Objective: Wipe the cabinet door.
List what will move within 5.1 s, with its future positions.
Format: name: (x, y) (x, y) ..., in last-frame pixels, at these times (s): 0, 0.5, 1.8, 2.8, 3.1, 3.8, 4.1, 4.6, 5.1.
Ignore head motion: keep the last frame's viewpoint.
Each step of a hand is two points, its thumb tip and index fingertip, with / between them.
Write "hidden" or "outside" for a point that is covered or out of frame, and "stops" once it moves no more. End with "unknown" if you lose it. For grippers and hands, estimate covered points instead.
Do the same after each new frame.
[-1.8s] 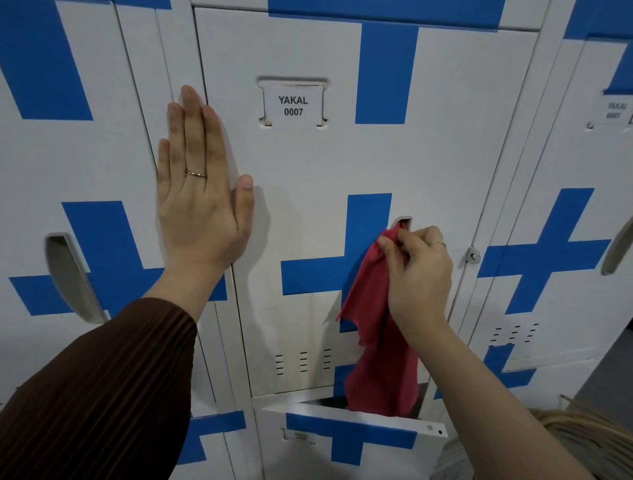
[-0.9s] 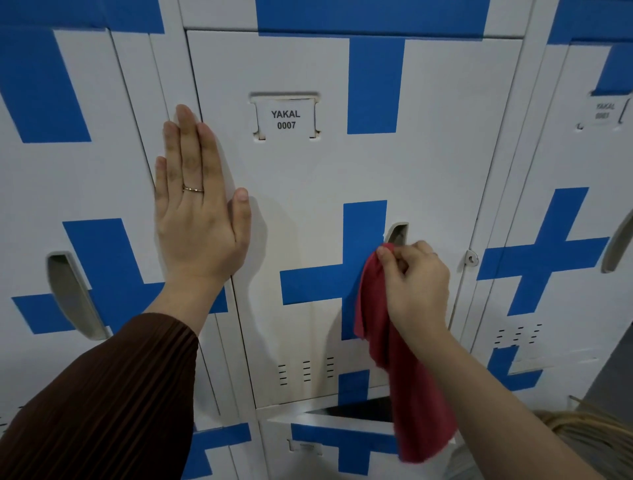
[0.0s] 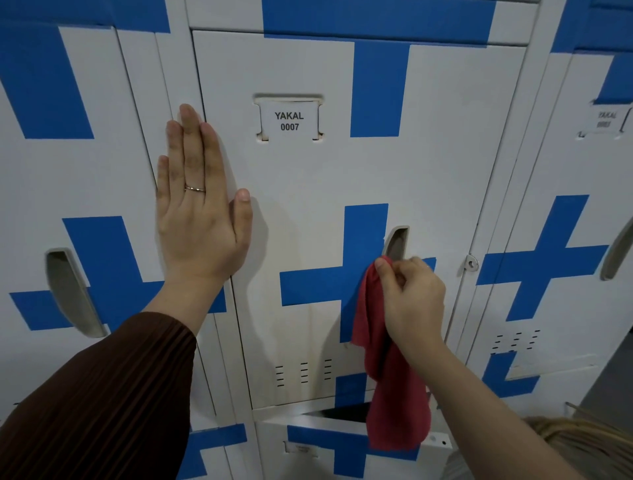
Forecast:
red cleaning cloth: (390, 361) (389, 323) (403, 389) (388, 371) (444, 372) (449, 373) (441, 364) (443, 305) (453, 291)
left hand: (235, 179)/(193, 117) (235, 180)/(193, 118) (235, 181)/(193, 119) (403, 300)/(399, 301) (419, 288)/(421, 297) (418, 311)/(428, 297) (414, 285)/(418, 283) (396, 237)/(398, 239) (418, 264)/(400, 243)
right hand: (382, 254)/(384, 283) (404, 214)/(416, 255) (379, 296)/(387, 297) (417, 262)/(403, 277) (433, 261)/(432, 281) (472, 316)/(461, 293) (486, 285)/(482, 282) (484, 218)/(479, 200) (465, 226)/(478, 196)

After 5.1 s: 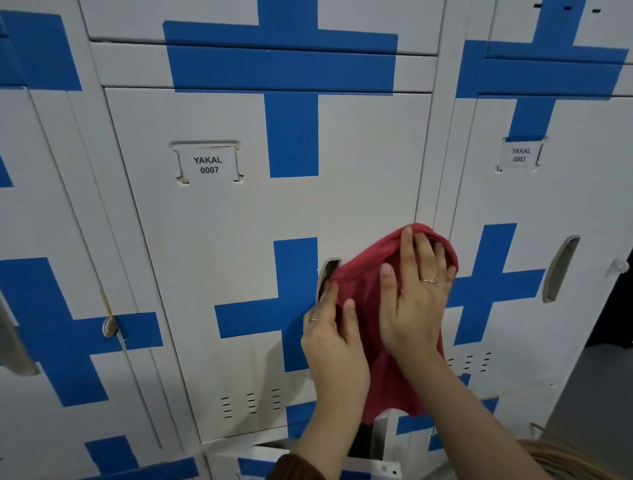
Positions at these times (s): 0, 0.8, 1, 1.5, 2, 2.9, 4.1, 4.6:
red cleaning cloth: (381, 322) (393, 312) (394, 301) (398, 308) (395, 304) (397, 312) stops
left hand: (348, 295)/(335, 274) (343, 268)/(336, 269) (344, 264)/(337, 262) (345, 261)/(336, 256) (344, 263)/(334, 258) (343, 269)/(338, 270) (342, 262)/(338, 268) (342, 252)/(342, 273)
right hand: (389, 259)/(407, 227) (365, 232)/(444, 189) (409, 222)/(448, 191) (421, 235)/(437, 221) (400, 227)/(460, 202) (382, 245)/(439, 203) stops

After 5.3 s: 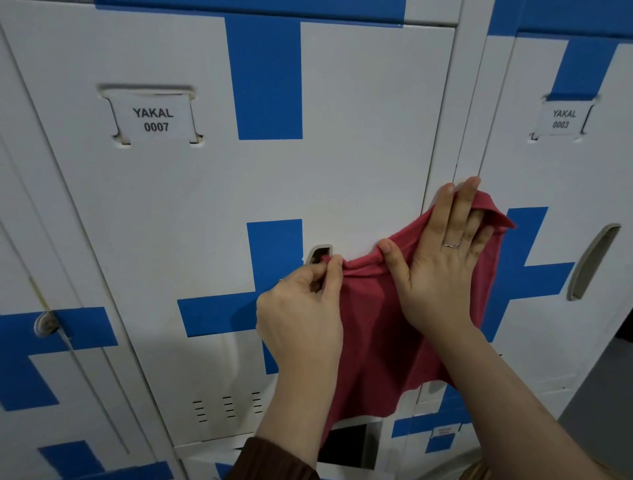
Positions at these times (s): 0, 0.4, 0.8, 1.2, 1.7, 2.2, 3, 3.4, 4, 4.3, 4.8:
red cleaning cloth: (396, 312) (398, 326) (396, 326) (394, 327) stops
left hand: (337, 251)/(329, 259) (341, 295)/(338, 306) (340, 314)/(329, 312) (329, 327)/(318, 319) (328, 325)/(316, 328) (329, 323)/(317, 330) (324, 325)/(313, 325) (310, 341)/(310, 347) (327, 325)/(317, 331) stops
right hand: (383, 229)/(453, 180) (377, 241)/(448, 191) stops

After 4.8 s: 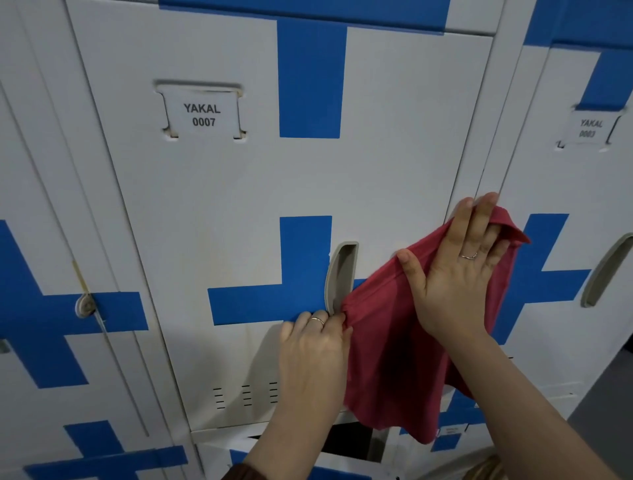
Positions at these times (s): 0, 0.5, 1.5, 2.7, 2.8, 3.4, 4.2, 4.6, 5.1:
red cleaning cloth: (411, 327) (411, 327) (411, 328) (406, 329) (408, 331) (378, 335) (374, 330) (373, 325) (329, 303)
left hand: (349, 322)/(340, 327) (349, 320)/(342, 329) (344, 315)/(333, 332) (346, 324)/(336, 324) (346, 345)/(338, 332) (143, 186)/(98, 119) (154, 172)/(94, 91) stops
right hand: (402, 240)/(472, 194) (402, 240)/(471, 196) (399, 241)/(471, 194) (400, 240)/(473, 197) (400, 245)/(470, 202) (362, 248)/(417, 201) (357, 234)/(408, 192) (357, 221)/(428, 178) (278, 208)/(350, 159)

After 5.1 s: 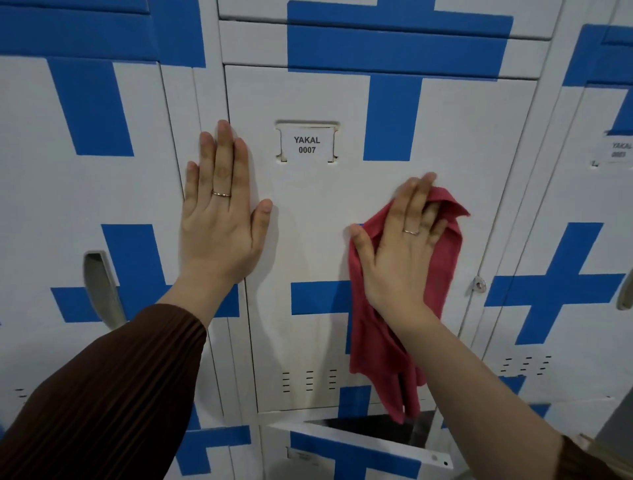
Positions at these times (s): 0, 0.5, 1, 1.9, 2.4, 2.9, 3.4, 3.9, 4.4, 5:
red cleaning cloth: (398, 295) (324, 333) (310, 357) (305, 398) (374, 353) (372, 329) (332, 296) (354, 298) (347, 301) (346, 305)
left hand: (264, 189)/(230, 130) (261, 192)/(233, 133) (258, 192)/(230, 134) (258, 193)/(230, 135) (258, 192)/(231, 134) (259, 193)/(232, 136) (272, 213)/(234, 156) (313, 240)/(252, 150) (302, 237)/(308, 223) (322, 294)/(324, 251)
right hand: (355, 217)/(415, 177) (283, 282)/(320, 227) (269, 323)/(309, 266) (280, 381)/(291, 330) (340, 304)/(400, 263) (335, 268)/(398, 227) (289, 228)/(350, 166) (349, 211)/(400, 150) (386, 219)/(397, 225) (347, 264)/(407, 237)

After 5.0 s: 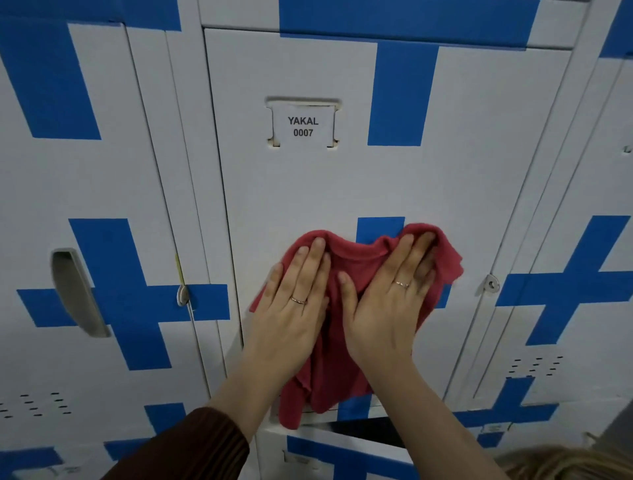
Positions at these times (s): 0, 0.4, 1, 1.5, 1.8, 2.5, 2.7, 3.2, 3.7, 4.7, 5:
red cleaning cloth: (346, 307) (381, 283) (296, 365) (311, 398) (315, 422) (336, 424) (388, 428) (370, 419) (314, 433) (391, 350) (387, 313)
left hand: (320, 294)/(322, 249) (311, 294)/(329, 253) (230, 172)/(180, 110) (225, 171)/(180, 111) (222, 173)/(180, 111) (222, 171)/(180, 112) (224, 171)/(181, 111) (225, 174)/(182, 114) (219, 174)/(182, 114) (224, 175)/(183, 114) (225, 175)/(185, 115)
right hand: (348, 262)/(414, 232) (380, 236)/(435, 194) (274, 356)/(299, 280) (279, 410)/(304, 323) (291, 422)/(307, 333) (327, 430)/(345, 336) (379, 428)/(396, 335) (338, 433)/(359, 350) (295, 453)/(320, 365) (379, 302)/(438, 256) (363, 280)/(388, 209)

